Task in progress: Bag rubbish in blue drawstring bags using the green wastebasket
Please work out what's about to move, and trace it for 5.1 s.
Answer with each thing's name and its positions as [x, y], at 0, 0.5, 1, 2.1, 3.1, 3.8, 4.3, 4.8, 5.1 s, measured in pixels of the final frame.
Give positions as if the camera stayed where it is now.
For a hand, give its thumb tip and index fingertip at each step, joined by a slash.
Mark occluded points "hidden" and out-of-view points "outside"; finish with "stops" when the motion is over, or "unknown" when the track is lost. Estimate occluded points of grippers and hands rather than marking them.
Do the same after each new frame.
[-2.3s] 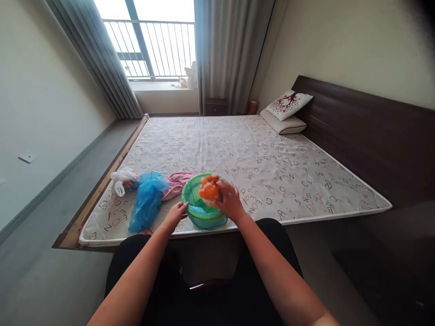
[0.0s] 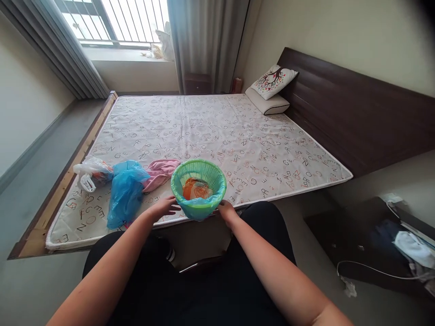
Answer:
green plastic wastebasket: [198, 188] [196, 193] [198, 194] [211, 196] [207, 205] [203, 223] [195, 226] [194, 229] [192, 230]
blue drawstring bin bag: [198, 196] [197, 200] [200, 200] [213, 200] [207, 208] [203, 224] [195, 226] [193, 227] [190, 228]
orange and white plastic rubbish bundle: [197, 189] [197, 196] [198, 197] [208, 202] [205, 208] [200, 217] [196, 218] [193, 221] [191, 220]
left hand: [183, 199]/[182, 199] [174, 210]/[172, 210] [201, 228]/[202, 226] [218, 234]/[221, 227] [190, 198]/[189, 200] [179, 192]/[179, 192] [181, 185]/[179, 190] [173, 178]/[184, 187] [176, 182]/[184, 186]
right hand: [214, 205]/[214, 205] [217, 203]/[220, 203] [225, 205]/[228, 207] [241, 197]/[244, 191] [230, 198]/[229, 194] [227, 204]/[222, 197] [219, 203]/[213, 196] [212, 194]/[211, 198] [212, 199]/[215, 198]

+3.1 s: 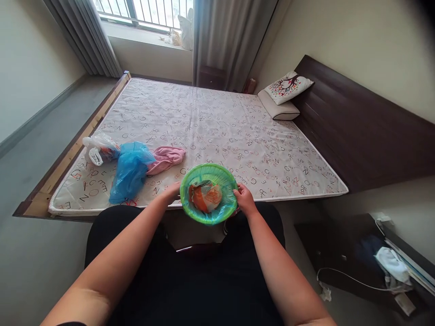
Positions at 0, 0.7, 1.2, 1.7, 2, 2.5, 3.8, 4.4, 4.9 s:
green plastic wastebasket: [209, 194] [203, 209] [197, 210] [195, 213] [194, 214] [189, 219] [200, 173] stops
blue drawstring bin bag: [209, 197] [203, 209] [197, 210] [195, 211] [193, 211] [189, 215] [197, 173] [200, 175] [204, 173]
orange and white plastic rubbish bundle: [206, 197] [201, 203] [198, 203] [194, 206] [194, 204] [190, 209] [197, 177] [203, 178] hidden
left hand: [193, 185]/[191, 187] [185, 177]/[184, 177] [187, 171]/[184, 175] [179, 164]/[188, 174] [183, 167]/[190, 173] [185, 174]/[192, 173] [165, 165]/[165, 166] [157, 142]/[158, 142] [153, 145]/[151, 144]
right hand: [231, 191]/[230, 187] [228, 195]/[223, 189] [220, 194]/[215, 186] [216, 183]/[212, 188] [215, 188]/[217, 188] [211, 189]/[206, 188] [211, 184]/[215, 180] [234, 156]/[233, 154] [248, 154]/[252, 151]

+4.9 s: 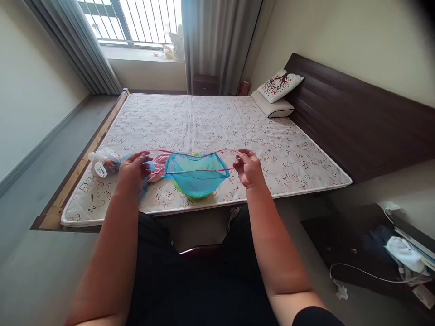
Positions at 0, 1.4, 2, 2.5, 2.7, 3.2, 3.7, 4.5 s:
blue drawstring bin bag: [197, 175] [197, 172] [203, 173] stops
orange and white plastic rubbish bundle: hidden [195, 170] [203, 169] [202, 168] stops
left hand: [148, 153]/[147, 153] [199, 148]/[199, 153] [200, 151]/[197, 159] [199, 159]/[198, 148] [201, 164]/[201, 159] [198, 155]/[201, 154] [212, 168]/[208, 163] [202, 155]/[202, 157]
right hand: [237, 154]/[240, 151] [196, 152]/[192, 145] [196, 158]/[193, 149] [210, 139]/[215, 147] [218, 133]/[224, 142] [212, 135]/[213, 137] [202, 157]/[195, 148] [212, 150]/[209, 153]

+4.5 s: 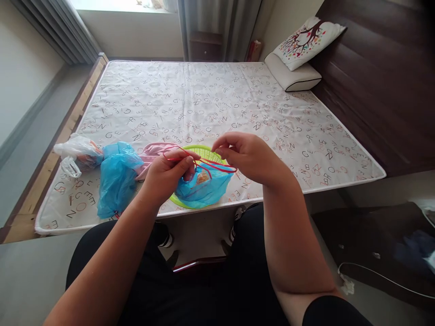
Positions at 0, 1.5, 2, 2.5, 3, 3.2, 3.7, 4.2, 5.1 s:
blue drawstring bin bag: [203, 186] [195, 188] [195, 192] [198, 188] [200, 186] [200, 188] [200, 179] [198, 176] [193, 180]
left hand: [198, 159]/[199, 161] [189, 150]/[182, 152] [199, 164]/[191, 165] [194, 164]/[192, 163] [195, 166]/[195, 167] [197, 170]/[199, 171] [181, 159]/[185, 168] [150, 149]/[152, 168] [163, 153]/[160, 150]
right hand: [215, 151]/[211, 154] [187, 168]/[189, 174] [191, 168]/[186, 159] [196, 165]/[199, 167] [196, 150]/[202, 156] [191, 161]/[191, 162] [221, 140]/[224, 146] [230, 136]/[239, 147] [203, 171]/[204, 172]

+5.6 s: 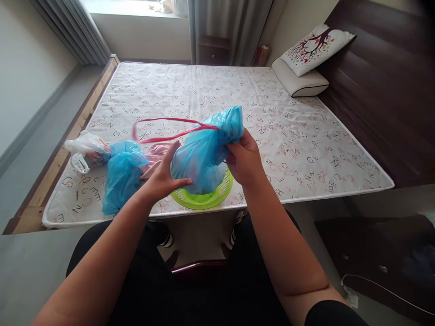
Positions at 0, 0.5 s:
blue drawstring bin bag: [206, 154] [182, 162]
left hand: [193, 182]/[182, 149] [157, 150]/[155, 150]
right hand: [221, 139]/[223, 134] [198, 154]/[199, 131]

